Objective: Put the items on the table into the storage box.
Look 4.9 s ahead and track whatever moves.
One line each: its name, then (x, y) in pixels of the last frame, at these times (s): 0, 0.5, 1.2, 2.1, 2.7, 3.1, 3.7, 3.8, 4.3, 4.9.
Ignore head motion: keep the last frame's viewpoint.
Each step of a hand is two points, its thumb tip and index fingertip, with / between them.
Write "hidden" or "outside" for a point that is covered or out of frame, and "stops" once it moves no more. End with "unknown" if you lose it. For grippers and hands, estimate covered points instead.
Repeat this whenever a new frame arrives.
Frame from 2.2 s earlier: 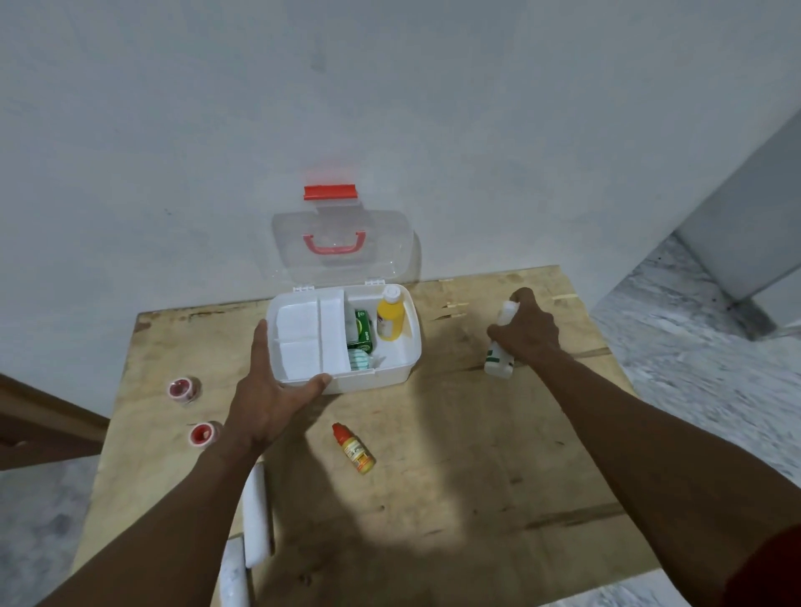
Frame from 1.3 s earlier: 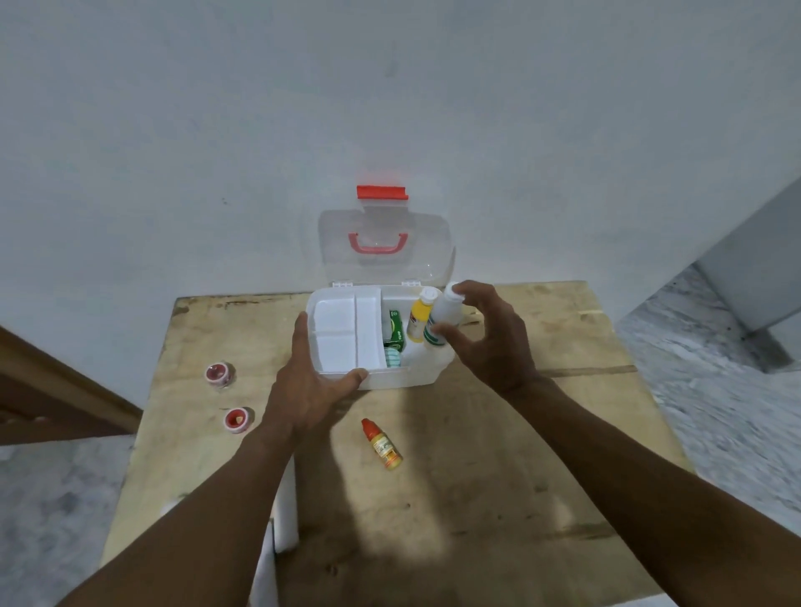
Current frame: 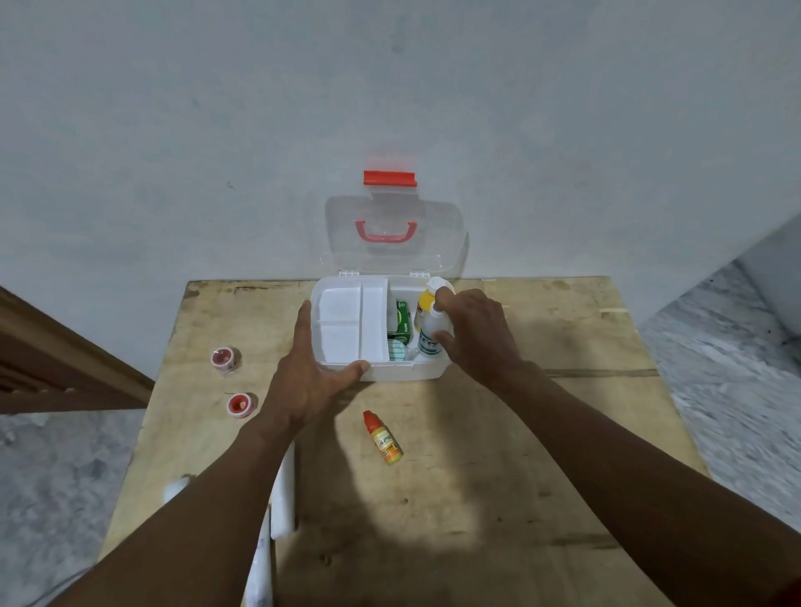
small orange bottle with red cap: (383, 437) (383, 437) (372, 425) (414, 330) (411, 329) (410, 333) (409, 338) stops
right hand: (438, 335)/(441, 304) (442, 344)/(452, 321) (373, 433)/(363, 403) (410, 339)/(417, 323) (406, 326)/(414, 316) (413, 329)/(416, 327) (413, 333)/(413, 330) (414, 332)/(413, 330) (373, 420)/(381, 403) (250, 539)/(296, 451)

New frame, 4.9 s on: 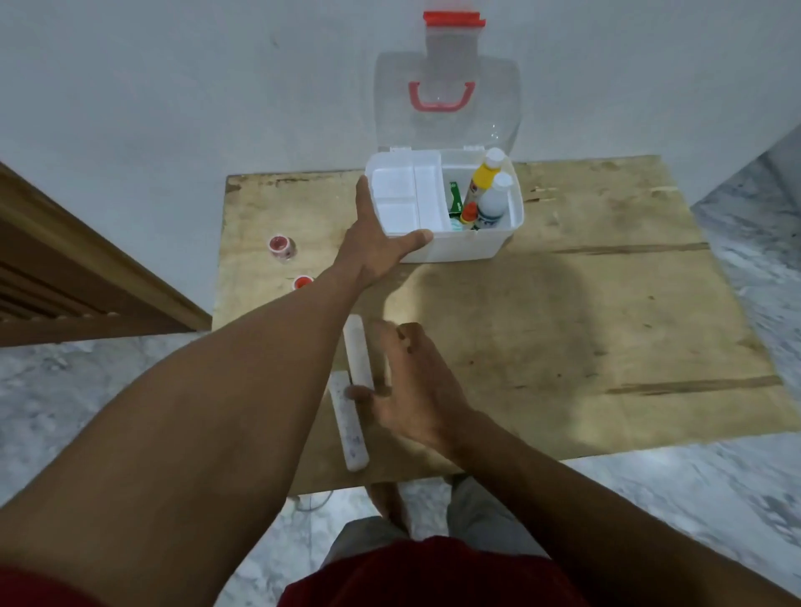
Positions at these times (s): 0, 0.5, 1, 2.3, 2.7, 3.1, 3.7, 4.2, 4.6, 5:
pair of white bandage rolls: (353, 388) (352, 385) (369, 356) (516, 188) (494, 219) (497, 221) (503, 213) stops
left hand: (427, 236)/(371, 179) (425, 234)/(367, 179) (429, 235)/(369, 177) (432, 233)/(381, 175) (433, 231)/(383, 175) (434, 231)/(384, 173) (431, 234)/(386, 176) (446, 224)/(403, 172) (431, 231)/(395, 188) (432, 236)/(352, 207)
right hand: (343, 388)/(372, 317) (321, 411)/(356, 329) (368, 376)/(367, 319) (483, 189)/(524, 165) (484, 214)/(495, 209) (490, 216)/(498, 205) (484, 214)/(518, 180) (491, 241)/(489, 160) (487, 239)/(495, 162) (484, 239)/(494, 158)

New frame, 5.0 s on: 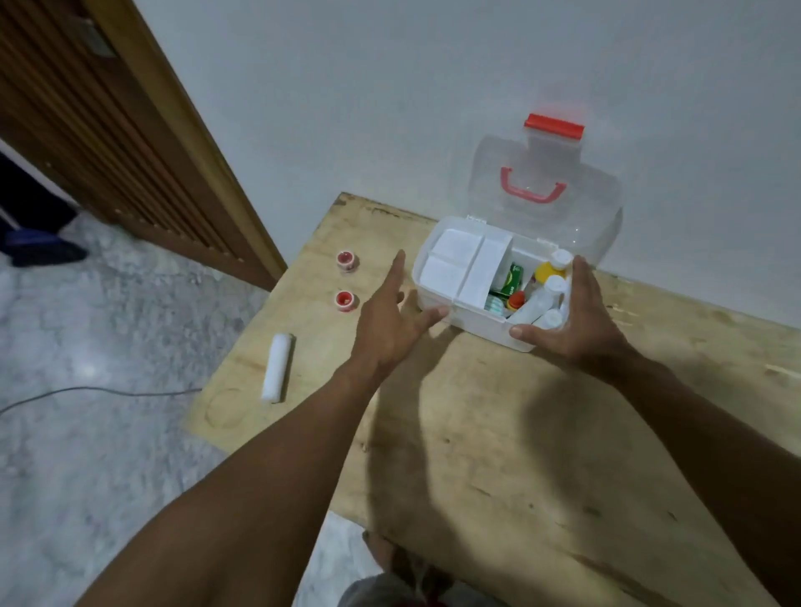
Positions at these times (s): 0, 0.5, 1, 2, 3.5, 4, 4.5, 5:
single white bandage roll: (277, 367) (268, 365) (302, 335) (481, 261) (476, 276) stops
red and white tape roll: (347, 260) (347, 260) (347, 260) (347, 260) (347, 260) (347, 260) (353, 255) (410, 207)
left hand: (450, 305)/(397, 252) (289, 366)/(252, 346) (308, 342)/(297, 336) (495, 267)/(492, 231) (377, 321)/(363, 305) (379, 284)/(319, 264) (355, 255)/(356, 257) (430, 209)/(408, 186)
right hand: (507, 329)/(559, 258) (504, 333)/(547, 262) (504, 332)/(546, 262) (504, 327)/(554, 254) (510, 333)/(552, 262) (509, 334)/(542, 259) (510, 332)/(542, 247) (504, 324)/(546, 248)

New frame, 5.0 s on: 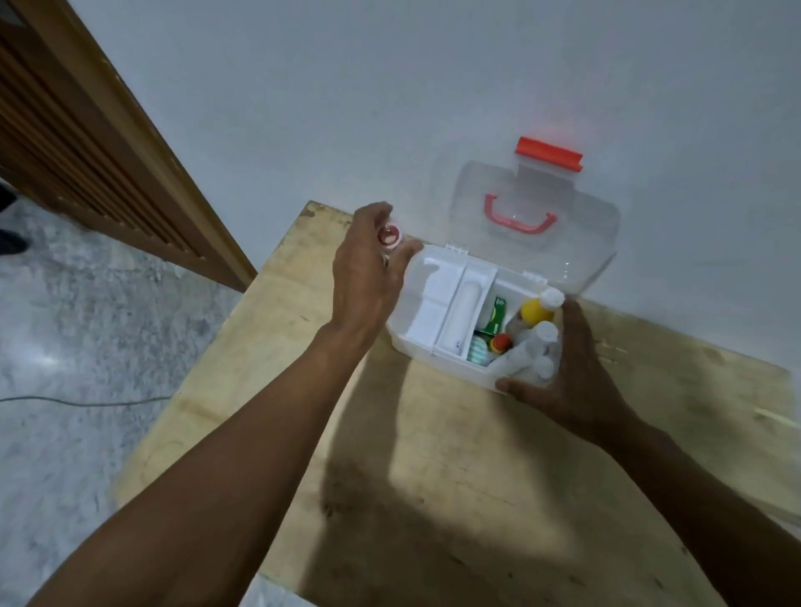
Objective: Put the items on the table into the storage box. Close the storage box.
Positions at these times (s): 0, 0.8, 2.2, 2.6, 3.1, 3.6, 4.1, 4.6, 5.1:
red and white tape roll: (389, 235) hidden (434, 273) stops
storage box with clear lid and red handle: (491, 294) (491, 294) (491, 294) (486, 295) (488, 303) (479, 309) stops
left hand: (413, 238)/(387, 210) (456, 280)/(446, 270) (461, 149)/(424, 165) (457, 147)/(457, 180) (422, 223)/(435, 202) (404, 270)/(418, 225) (409, 314)/(412, 258) (407, 316)/(415, 274) (445, 365)/(421, 287)
right hand: (495, 381)/(544, 289) (494, 382)/(550, 295) (499, 386)/(552, 291) (489, 377)/(553, 289) (547, 319)/(647, 271) (507, 310)/(518, 303) (467, 376)/(485, 366) (476, 381)/(499, 361) (454, 384)/(538, 332)

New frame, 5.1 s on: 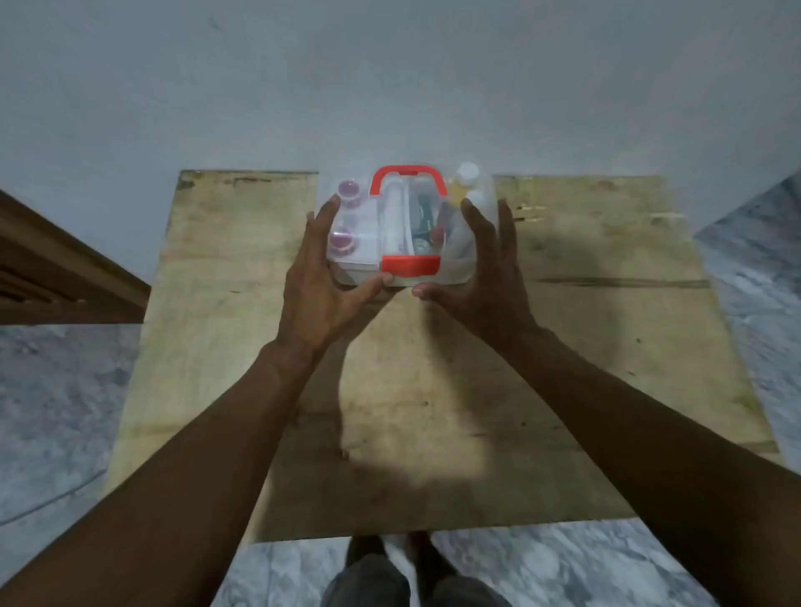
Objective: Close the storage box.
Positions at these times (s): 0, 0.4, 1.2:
right hand: (412, 285)/(467, 204) (420, 270)/(469, 205) (423, 265)/(465, 188)

